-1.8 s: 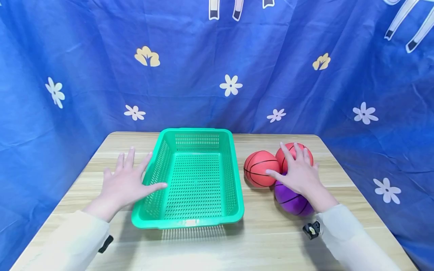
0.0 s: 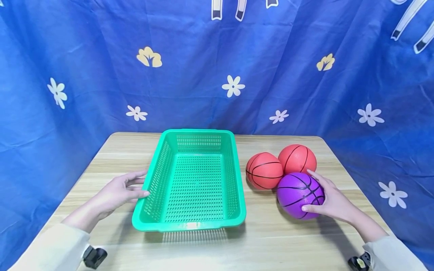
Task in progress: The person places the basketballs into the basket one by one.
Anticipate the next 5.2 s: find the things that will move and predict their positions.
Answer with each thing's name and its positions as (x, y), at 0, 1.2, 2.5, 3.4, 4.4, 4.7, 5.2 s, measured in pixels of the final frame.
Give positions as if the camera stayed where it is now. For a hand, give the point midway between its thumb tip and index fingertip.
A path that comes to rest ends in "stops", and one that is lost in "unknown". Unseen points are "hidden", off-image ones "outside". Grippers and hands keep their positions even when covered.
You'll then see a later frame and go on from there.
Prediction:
purple basketball: (300, 196) (312, 181) (245, 146) (202, 139) (186, 152) stops
right hand: (295, 189) (309, 174) (241, 137) (194, 129) (172, 144) stops

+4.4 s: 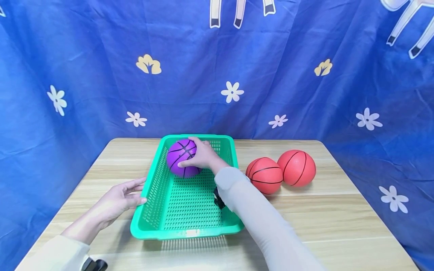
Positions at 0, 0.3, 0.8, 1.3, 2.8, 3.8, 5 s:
right hand: (172, 150) (172, 152) (173, 149) (180, 140) (266, 135) (289, 158) (296, 159)

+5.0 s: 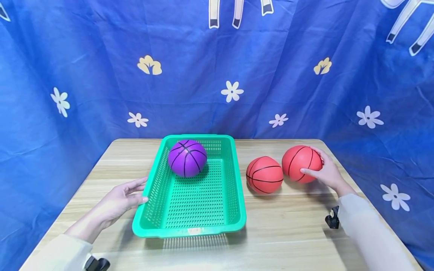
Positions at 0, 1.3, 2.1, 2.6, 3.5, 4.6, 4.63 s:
red basketball: (302, 164) (282, 136) (248, 141) (220, 156) (186, 183) (182, 202) (182, 202)
right hand: (296, 158) (278, 130) (242, 134) (213, 148) (175, 174) (167, 196) (167, 196)

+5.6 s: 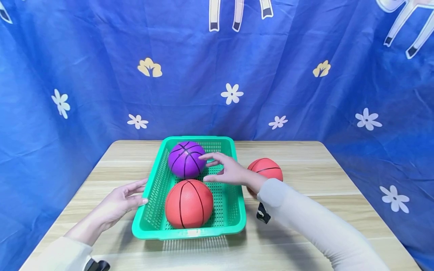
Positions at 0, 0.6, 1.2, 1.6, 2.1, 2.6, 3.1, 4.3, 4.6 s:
red basketball: (264, 176) (264, 176) (264, 176) (264, 176) (264, 176) (264, 176) (265, 176) (265, 157) (257, 153)
right hand: (190, 169) (207, 156) (232, 147) (243, 147) (253, 155) (259, 165) (259, 173) (260, 152) (250, 147)

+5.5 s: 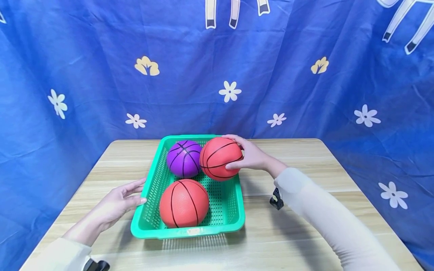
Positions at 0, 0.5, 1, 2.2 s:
red basketball: (221, 159) (216, 165) (213, 169) (212, 172)
left hand: (134, 189) (134, 189) (134, 189) (137, 176)
right hand: (212, 152) (205, 158) (203, 163) (217, 156)

